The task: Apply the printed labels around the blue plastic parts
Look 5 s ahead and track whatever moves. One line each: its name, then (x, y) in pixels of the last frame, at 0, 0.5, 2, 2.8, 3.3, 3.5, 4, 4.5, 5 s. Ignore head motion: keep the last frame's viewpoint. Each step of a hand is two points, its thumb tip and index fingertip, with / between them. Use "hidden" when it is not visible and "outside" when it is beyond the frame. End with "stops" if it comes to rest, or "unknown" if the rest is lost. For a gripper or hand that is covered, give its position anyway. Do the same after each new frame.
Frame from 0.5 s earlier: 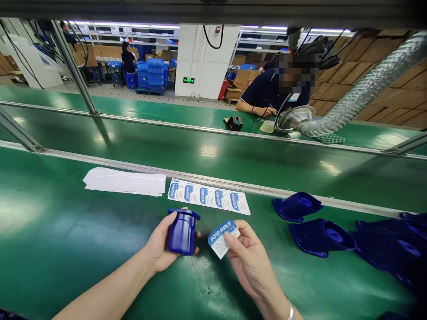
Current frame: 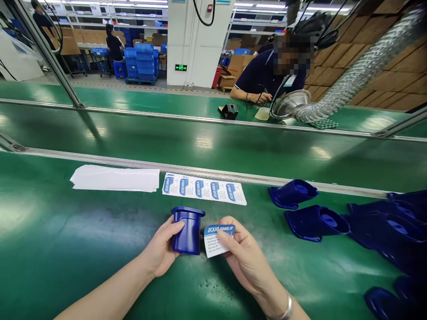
blue and white printed label: (219, 239) (216, 249) (213, 241) (213, 242) (213, 240) (213, 240) (213, 239) (210, 243) (209, 233)
left hand: (184, 220)/(190, 215) (191, 227)/(180, 204) unknown
right hand: (219, 231)/(221, 232) (210, 245)/(220, 250) (206, 241)/(213, 243) (206, 240)/(212, 241) (206, 239)/(211, 239) (207, 239)/(210, 237) (207, 238)/(210, 235) (202, 241)/(205, 238) (215, 231)/(209, 227)

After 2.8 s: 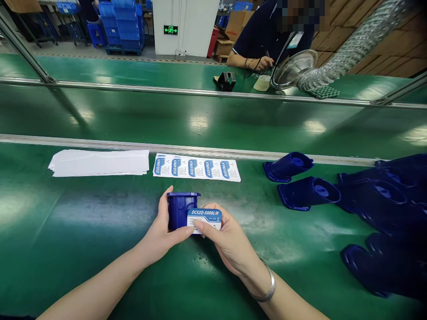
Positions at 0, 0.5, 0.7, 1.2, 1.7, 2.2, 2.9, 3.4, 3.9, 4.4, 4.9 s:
blue plastic part: (181, 211) (182, 211) (181, 211) (181, 212) (179, 212) (179, 208) (190, 221) (185, 225) (193, 228) (198, 222) (195, 223)
blue and white printed label: (204, 220) (204, 219) (204, 219) (204, 218) (201, 222) (200, 212) (196, 229) (189, 231) (190, 232) (193, 223) (191, 221)
left hand: (193, 224)/(173, 187) (191, 224)/(172, 188) (192, 225)/(172, 188) (192, 223)/(172, 188) (182, 206)/(172, 190) (191, 219)/(170, 189) (183, 226)/(179, 209) (179, 226)/(183, 201) (184, 211)/(209, 223) (185, 206)/(207, 227) (198, 228)/(190, 208)
right hand: (197, 220)/(203, 220) (197, 219)/(202, 218) (197, 219)/(201, 216) (198, 218)/(201, 214) (193, 221)/(197, 217) (206, 210)/(200, 207) (219, 212)/(230, 236) (210, 212)/(205, 222) (228, 203)/(207, 189) (214, 200)/(203, 192) (212, 201)/(206, 195)

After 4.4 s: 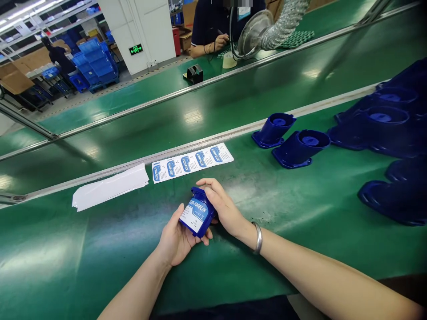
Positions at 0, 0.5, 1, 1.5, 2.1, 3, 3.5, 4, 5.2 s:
blue plastic part: (198, 212) (197, 214) (197, 226) (195, 218) (190, 227) (190, 212) (137, 229) hidden (25, 279)
blue and white printed label: (195, 215) (193, 214) (188, 234) (187, 223) (179, 236) (183, 217) (130, 228) hidden (21, 272)
left hand: (184, 203)/(208, 215) (199, 218)/(192, 203) (186, 208)/(195, 210) (208, 233)/(192, 204) (186, 211)/(189, 208) (199, 222)/(188, 201) (134, 237)/(120, 219) unknown
right hand: (204, 189)/(197, 185) (203, 191)/(200, 187) (206, 229)/(194, 203) (206, 214)/(197, 192) (196, 241)/(183, 208) (202, 201)/(196, 189) unknown

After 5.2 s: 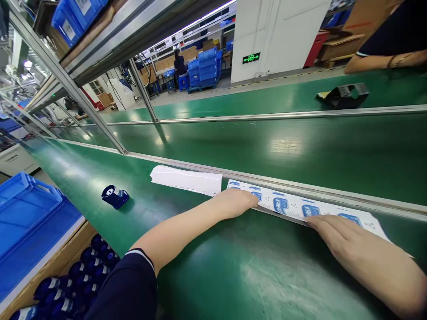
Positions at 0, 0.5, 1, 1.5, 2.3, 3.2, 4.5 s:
strip of printed labels: (297, 207) (291, 234) (284, 271) (290, 269) (296, 297) (306, 303) (276, 273)

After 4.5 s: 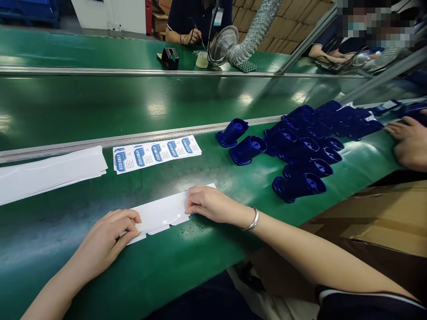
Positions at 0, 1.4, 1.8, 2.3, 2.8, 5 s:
blue plastic part: (248, 150) (248, 150) (248, 150) (248, 150) (248, 150) (253, 124)
strip of printed labels: (170, 212) (168, 211) (173, 210) (174, 208) (171, 207) (165, 194)
left hand: (136, 232)/(133, 239) (133, 233)/(128, 236) (135, 225)/(128, 231) (133, 217)/(125, 223) (125, 219)/(128, 204) unknown
right hand: (187, 212)/(191, 214) (209, 208)/(212, 208) (206, 196)/(211, 199) (206, 193)/(215, 197) (203, 183)/(212, 187) (240, 137)/(318, 98)

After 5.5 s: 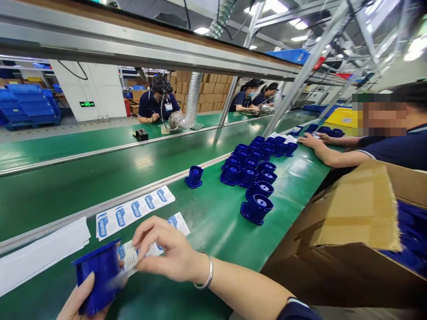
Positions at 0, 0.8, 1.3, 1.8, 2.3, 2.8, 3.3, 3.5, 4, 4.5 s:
blue plastic part: (99, 277) (127, 278) (128, 273) (131, 272) (133, 271) (133, 272) (132, 272) (131, 272) (131, 273) (130, 275)
blue and white printed label: (127, 274) (147, 266) (143, 271) stops
left hand: (90, 266)/(103, 252) (115, 276)/(123, 253) (122, 278)/(118, 250) (125, 288)/(115, 251) (125, 284)/(112, 254) (125, 284)/(113, 254) (125, 283)/(115, 253) (126, 282)/(116, 253) (125, 281)/(116, 252) (131, 283)/(115, 253)
right hand: (130, 275)/(140, 258) (143, 265)/(154, 259) (136, 274)/(152, 271) (137, 277)/(147, 265) (136, 276)/(143, 263) stops

